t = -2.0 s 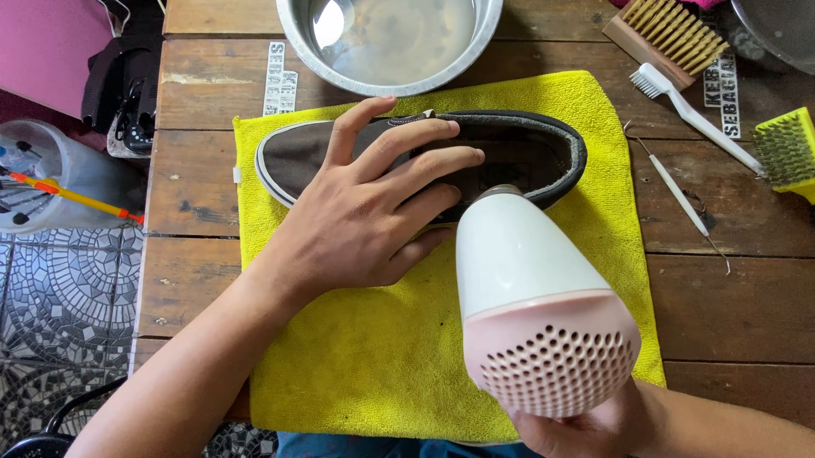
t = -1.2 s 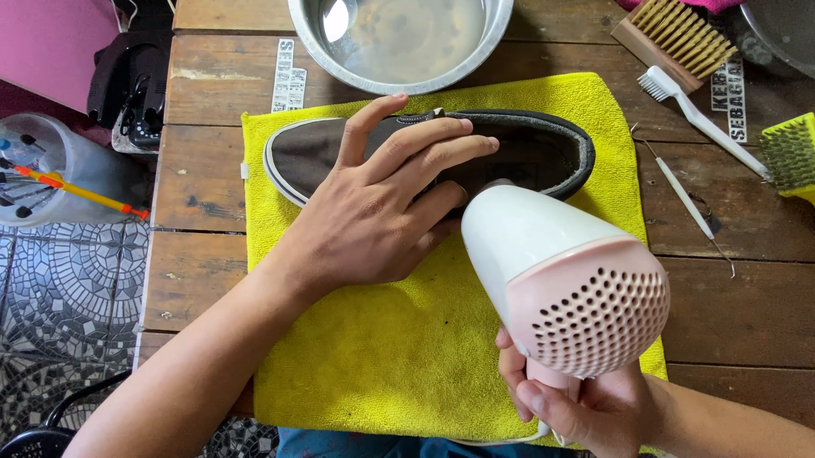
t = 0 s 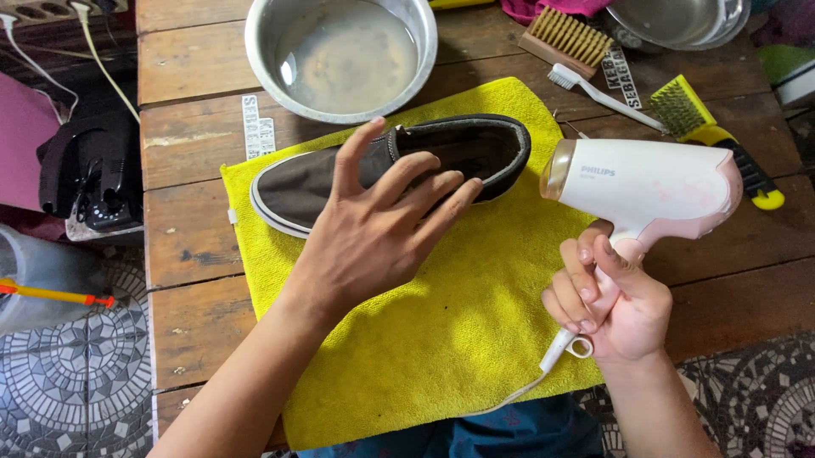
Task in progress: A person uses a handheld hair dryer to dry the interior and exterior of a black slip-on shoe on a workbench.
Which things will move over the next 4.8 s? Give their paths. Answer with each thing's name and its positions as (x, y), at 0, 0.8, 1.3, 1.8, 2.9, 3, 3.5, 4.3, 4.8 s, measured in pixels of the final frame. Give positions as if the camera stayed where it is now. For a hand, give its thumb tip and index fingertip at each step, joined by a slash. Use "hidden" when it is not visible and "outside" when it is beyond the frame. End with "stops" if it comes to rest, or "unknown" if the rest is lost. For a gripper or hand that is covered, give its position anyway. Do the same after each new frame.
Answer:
white and pink hair dryer: (641, 197) (633, 194) (629, 195) (626, 197) (546, 272) (545, 271) (528, 261) (546, 272) (582, 283)
black slip-on shoe: (392, 172) (400, 175) (397, 182) (397, 182) (391, 178) (394, 177) (395, 169) (394, 168) (414, 182)
left hand: (436, 199)/(476, 178) (442, 206)/(447, 189) (438, 216)/(416, 193) (393, 196)/(380, 145) (376, 265)/(344, 139) (374, 267)/(347, 141) (365, 240)/(345, 151) (368, 237)/(352, 136) (380, 251)/(378, 142)
right hand: (601, 245)/(589, 265) (593, 245)/(583, 257) (588, 246)/(579, 258) (588, 246)/(580, 258) (478, 300)/(474, 328) (481, 297)/(471, 322) (461, 296)/(457, 318) (473, 298)/(467, 319) (499, 314)/(492, 332)

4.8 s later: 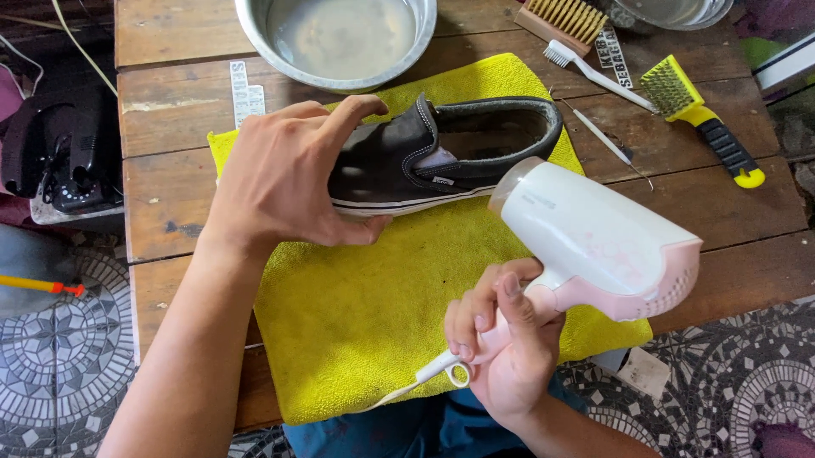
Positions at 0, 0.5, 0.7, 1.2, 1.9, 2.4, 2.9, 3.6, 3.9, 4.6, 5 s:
white and pink hair dryer: (590, 248) (583, 241) (582, 241) (582, 244) (585, 239) (589, 246) (658, 189) (636, 189) (585, 169) (580, 148) (622, 142)
black slip-on shoe: (414, 155) (421, 156) (422, 156) (423, 158) (424, 154) (424, 158) (418, 165) (423, 167) (422, 167) (384, 155) (382, 139)
left hand: (379, 224)/(380, 110) (381, 227)/(380, 119) (382, 228)/(379, 120) (382, 229)/(379, 122) (381, 228)/(380, 118) (382, 227)/(379, 118) (392, 240)/(376, 119) (398, 234)/(375, 125) (391, 251)/(372, 130) (347, 221)/(298, 56) (366, 222)/(291, 52)
right hand: (505, 282)/(497, 300) (506, 274)/(501, 292) (506, 276)/(499, 291) (504, 278)/(500, 293) (506, 276)/(500, 293) (510, 279)/(505, 300) (616, 232)/(618, 240) (573, 256)/(585, 251) (534, 233)/(545, 238) (536, 212)/(547, 211) (591, 214)/(598, 201)

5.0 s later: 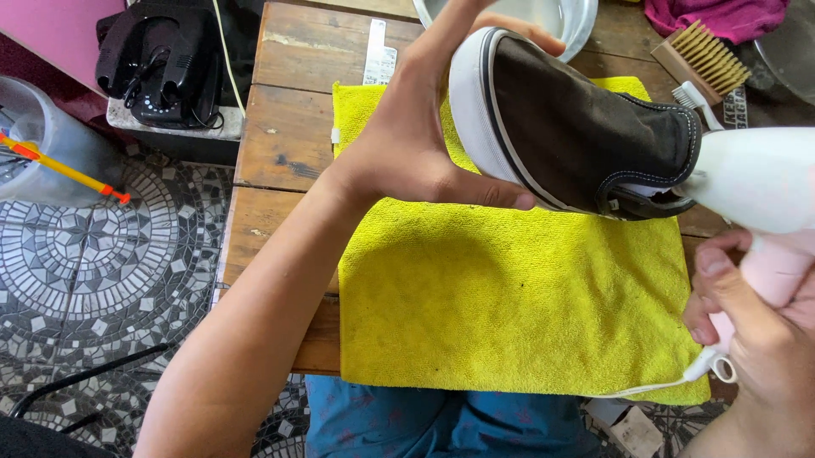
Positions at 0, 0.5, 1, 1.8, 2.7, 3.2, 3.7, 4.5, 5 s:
white and pink hair dryer: (764, 197) (733, 153) (663, 79) (758, 158) (660, 173) (567, 214) (584, 202) (536, 216) (555, 210)
black slip-on shoe: (573, 127) (549, 130) (517, 153) (547, 150) (567, 159) (554, 140) (559, 139) (570, 136) (572, 136)
left hand: (537, 202)/(538, 19) (519, 197)/outside (515, 96)/(516, 42) (500, 101)/(503, 99) (568, 235)/(619, 99) (547, 193)/(579, 119) (565, 189)/(590, 100) (558, 192)/(595, 106) (566, 195)/(598, 106)
right hand: (704, 259)/(713, 249) (698, 262)/(683, 235) (588, 198)/(581, 195) (698, 249)/(670, 244) (638, 245)/(652, 246) (601, 306)/(599, 267) (592, 279)/(591, 248) (558, 261)/(562, 272) (572, 239)/(575, 274)

